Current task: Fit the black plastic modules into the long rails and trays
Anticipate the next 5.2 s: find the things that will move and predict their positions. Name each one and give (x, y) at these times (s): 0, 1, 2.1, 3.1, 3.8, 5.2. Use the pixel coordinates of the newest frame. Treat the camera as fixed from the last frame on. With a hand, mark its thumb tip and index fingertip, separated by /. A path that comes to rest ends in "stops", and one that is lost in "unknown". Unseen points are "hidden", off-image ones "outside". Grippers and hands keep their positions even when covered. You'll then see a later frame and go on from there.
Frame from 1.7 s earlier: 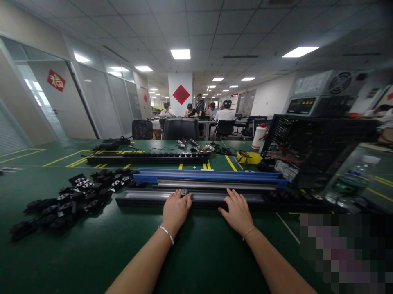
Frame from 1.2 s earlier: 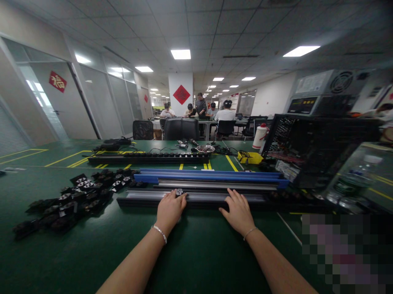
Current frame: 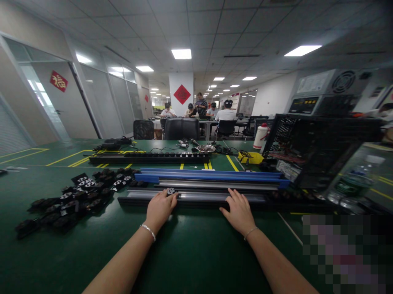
black plastic socket module: (171, 192) (160, 192) (151, 192) (146, 191) (141, 191) hidden
left hand: (175, 198)/(176, 193) (164, 198)/(166, 193) (154, 196)/(157, 192) (148, 196)/(152, 192) (144, 196)/(147, 192) unknown

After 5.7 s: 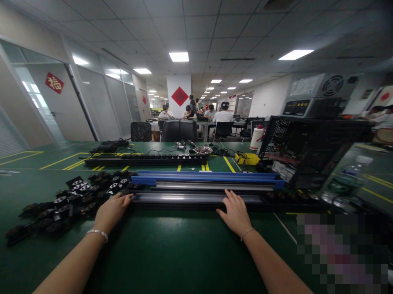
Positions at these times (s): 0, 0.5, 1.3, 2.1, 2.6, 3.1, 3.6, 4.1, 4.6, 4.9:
black plastic socket module: hidden (122, 194) (118, 193) (115, 194) (92, 196) hidden hidden hidden hidden hidden
right hand: (219, 209)/(223, 205) (219, 210)/(222, 205) (219, 210)/(223, 205) (220, 210)/(223, 205) (220, 210)/(223, 205) (219, 209)/(222, 206) (253, 196)/(260, 188) (259, 198)/(267, 190) stops

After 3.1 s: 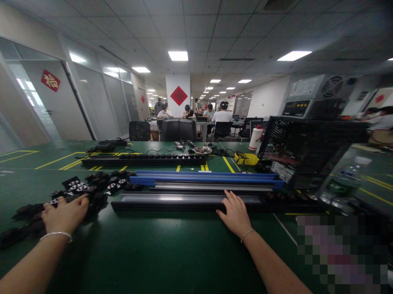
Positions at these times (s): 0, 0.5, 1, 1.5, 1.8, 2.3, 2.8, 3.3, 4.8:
black plastic socket module: (266, 198) (265, 197) (264, 197) (264, 198) (263, 197) (263, 198) (261, 198) (258, 198) (252, 198)
left hand: (89, 198)/(86, 195) (160, 199)/(160, 187) (163, 206)/(164, 196) stops
right hand: (219, 210)/(222, 206) (252, 196)/(260, 188) (259, 199)/(267, 190) (261, 199)/(266, 191) (259, 198)/(266, 192) (259, 198)/(264, 192) (257, 198)/(262, 192) (254, 198)/(259, 192) (246, 198)/(250, 192)

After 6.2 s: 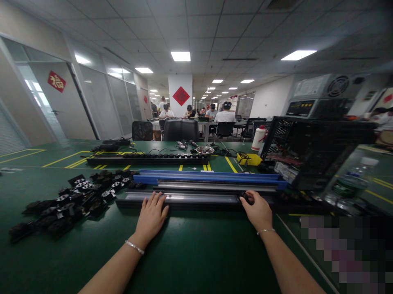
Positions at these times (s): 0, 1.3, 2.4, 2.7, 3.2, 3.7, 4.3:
black plastic socket module: (248, 198) (237, 198) (226, 197) (223, 197) (223, 197) (217, 196) (204, 195)
left hand: (166, 207)/(166, 197) (166, 207)/(166, 196) (207, 215)/(209, 202) (233, 218)/(230, 201) (235, 215)/(229, 196) (228, 211)/(223, 196) (213, 206)/(211, 195)
right hand: (243, 198)/(246, 193) (247, 199)/(242, 199) (238, 204)/(232, 202) (238, 207)/(229, 199) (240, 211)/(231, 194) stops

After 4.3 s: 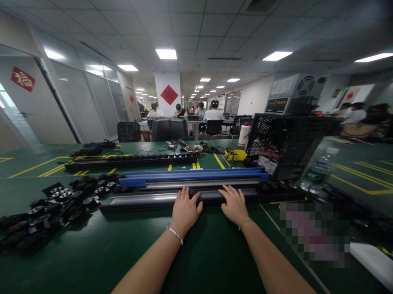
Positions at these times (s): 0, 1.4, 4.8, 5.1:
black plastic socket module: (193, 193) (159, 194) hidden hidden
left hand: (201, 203)/(199, 192) (166, 203)/(168, 195) (95, 207)/(96, 203) (135, 202)/(137, 193)
right hand: (227, 204)/(219, 191) (227, 204)/(219, 191) (255, 193)/(259, 187) (255, 193)/(259, 187)

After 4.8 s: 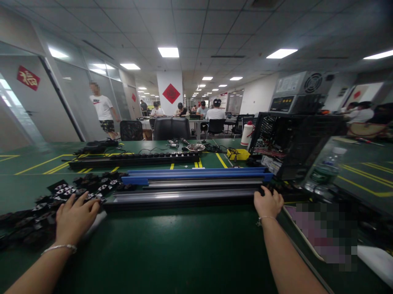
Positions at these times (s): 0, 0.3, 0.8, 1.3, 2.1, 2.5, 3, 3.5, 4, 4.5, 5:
black plastic socket module: (261, 192) (261, 192) (261, 192) (260, 192) (257, 192) (260, 190) (254, 191) (247, 191) (241, 191) (237, 191) (231, 192)
left hand: (98, 204)/(99, 200) (138, 200)/(139, 191) (160, 202)/(160, 192) (160, 202)/(161, 193) (160, 202)/(161, 194) (160, 202)/(161, 196) unknown
right hand: (258, 193)/(262, 187) (259, 193)/(262, 186) (258, 192)/(261, 187) (257, 192)/(260, 187) (255, 192)/(256, 185) (256, 190)/(263, 185) (250, 191)/(254, 187) (242, 190)/(245, 188) (237, 191)/(241, 188) (233, 191)/(236, 188) (228, 191)/(230, 189)

